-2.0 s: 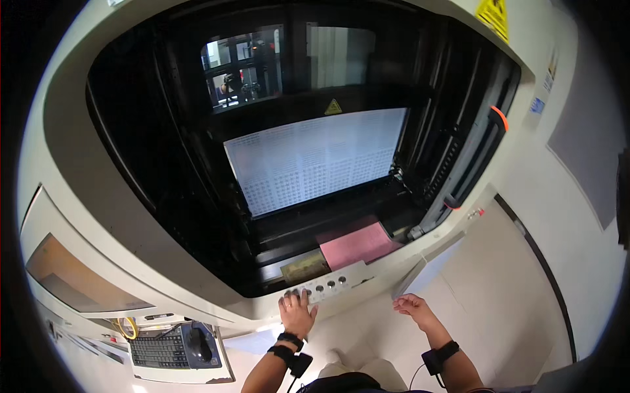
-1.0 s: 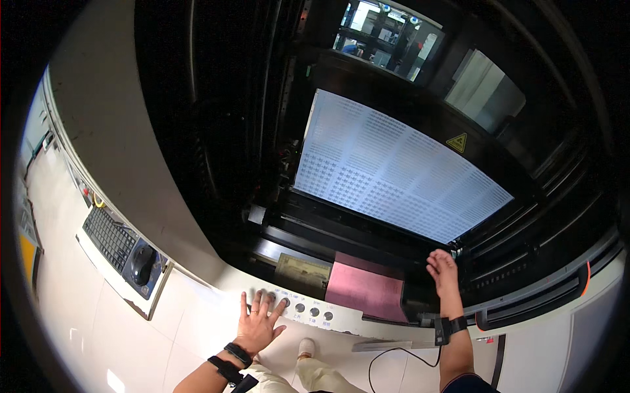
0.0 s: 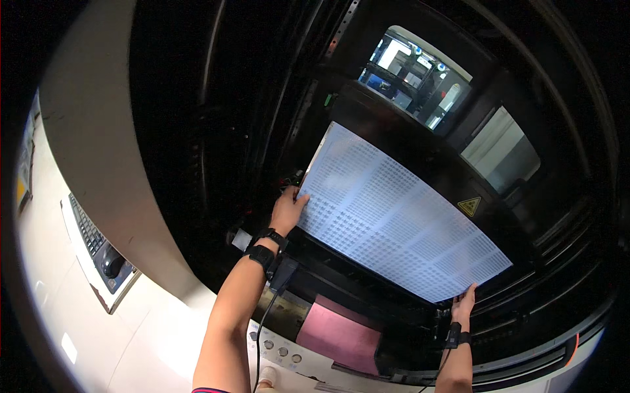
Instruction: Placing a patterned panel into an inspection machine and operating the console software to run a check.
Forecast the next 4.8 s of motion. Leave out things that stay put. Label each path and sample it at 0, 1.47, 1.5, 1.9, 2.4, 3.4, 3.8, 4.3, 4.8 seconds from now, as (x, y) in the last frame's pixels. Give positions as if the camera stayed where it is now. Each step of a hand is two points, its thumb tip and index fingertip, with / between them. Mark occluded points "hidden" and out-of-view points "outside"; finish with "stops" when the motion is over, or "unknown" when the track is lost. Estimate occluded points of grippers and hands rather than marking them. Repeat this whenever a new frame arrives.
light blue patterned circuit panel: (396, 218) (179, 354) (179, 350) (207, 319) (188, 306) stops
right hand: (477, 283)/(469, 281) (187, 344)/(197, 346) (179, 339)/(188, 341) (176, 299)/(178, 295) outside outside outside outside outside

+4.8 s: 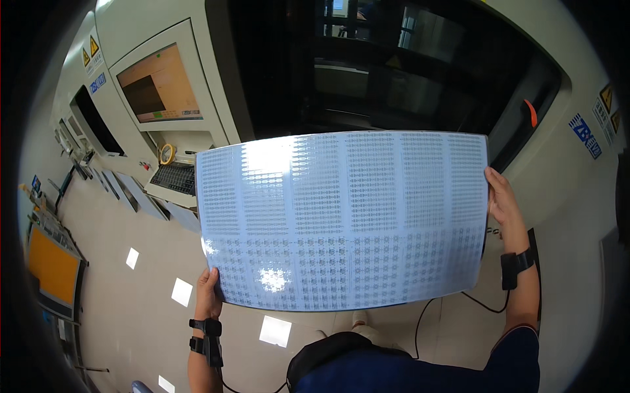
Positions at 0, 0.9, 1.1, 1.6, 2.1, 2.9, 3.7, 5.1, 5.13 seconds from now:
light blue patterned circuit panel: (345, 222) (337, 217) (333, 219) (357, 251) (380, 261) (335, 171) (375, 119) (376, 105) (377, 105)
left hand: (215, 269)/(223, 262) (199, 272)/(208, 264) (199, 275)/(208, 270) (256, 293)/(259, 293) (282, 286)/(283, 286) (229, 201)/(235, 203) (295, 115)/(301, 119) (307, 99)/(311, 103) (307, 98)/(312, 102)
right hand: (489, 169)/(476, 171) (472, 194)/(463, 193) (466, 199)/(459, 196) (479, 232)/(474, 226) (498, 252)/(494, 246) (437, 156)/(430, 163) (454, 130)/(449, 138) (461, 122)/(455, 130) (460, 121)/(454, 129)

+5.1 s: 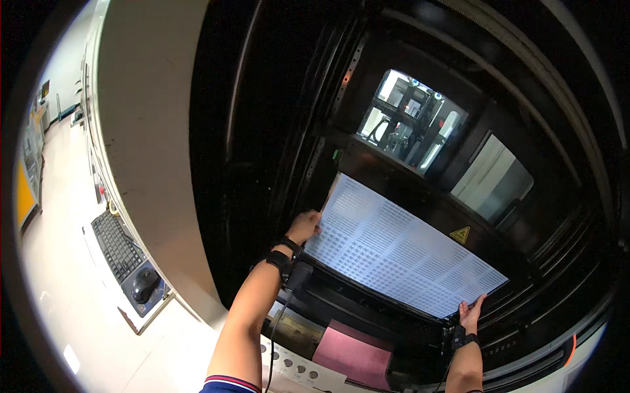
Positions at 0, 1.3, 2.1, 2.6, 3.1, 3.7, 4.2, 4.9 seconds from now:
left hand: (319, 214)/(322, 220) (317, 217)/(320, 226) (313, 224)/(315, 223) (289, 379)/(297, 366) (290, 388)/(290, 374) (287, 390)/(285, 377) stops
right hand: (485, 294)/(473, 295) (484, 297)/(470, 298) (473, 304)/(461, 305) (476, 302)/(464, 303) (472, 302)/(459, 303) stops

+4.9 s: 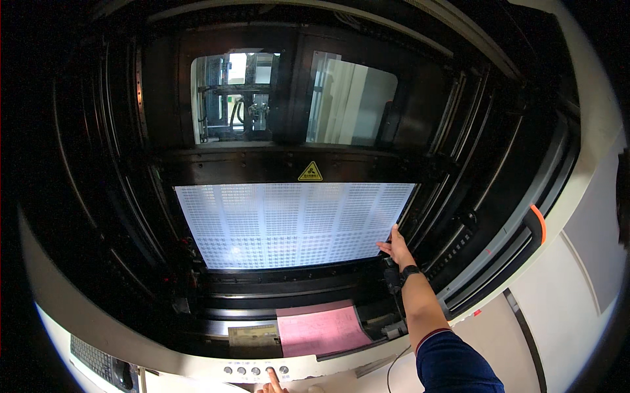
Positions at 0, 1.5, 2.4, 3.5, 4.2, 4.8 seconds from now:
light blue patterned circuit panel: (295, 225) (288, 217) (285, 218) (268, 227) (243, 252) (144, 301)
left hand: (284, 392)/(275, 384) (256, 384)/(244, 372) outside/(257, 374) (271, 390)/(258, 371) outside unknown
right hand: (396, 224)/(385, 230) (400, 221)/(391, 227) (387, 228)/(391, 231) (339, 262)/(348, 241) (292, 272)/(284, 258) outside

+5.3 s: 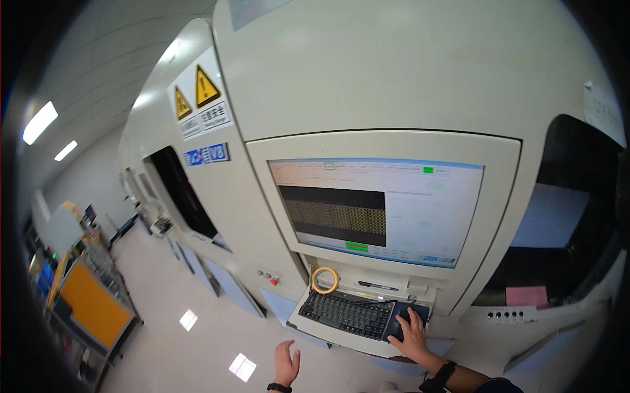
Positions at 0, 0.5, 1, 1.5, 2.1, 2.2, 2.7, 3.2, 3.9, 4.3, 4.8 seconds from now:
left hand: (299, 352)/(291, 341) (309, 318)/(299, 305) (306, 313)/(296, 301) stops
right hand: (391, 339)/(400, 318) (399, 331)/(407, 316) (399, 330)/(407, 315) (399, 332)/(409, 314) (397, 330)/(408, 313) (397, 329)/(408, 313) (403, 331)/(413, 316) stops

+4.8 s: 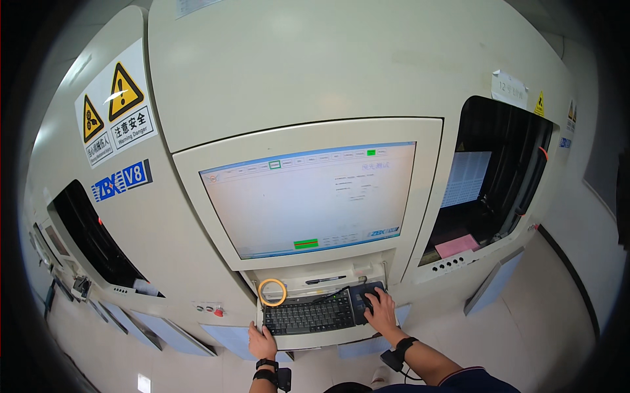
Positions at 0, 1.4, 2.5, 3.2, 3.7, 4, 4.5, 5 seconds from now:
left hand: (264, 328)/(252, 322) (263, 328)/(252, 322) (263, 328)/(253, 325) (255, 326)/(258, 330) (269, 327)/(263, 332) stops
right hand: (369, 310)/(369, 295) (369, 310)/(368, 295) (367, 311)/(368, 293) (362, 314)/(365, 296) (353, 322)/(350, 309) (350, 327)/(346, 320) (345, 332)/(342, 323) (348, 325)/(354, 323)

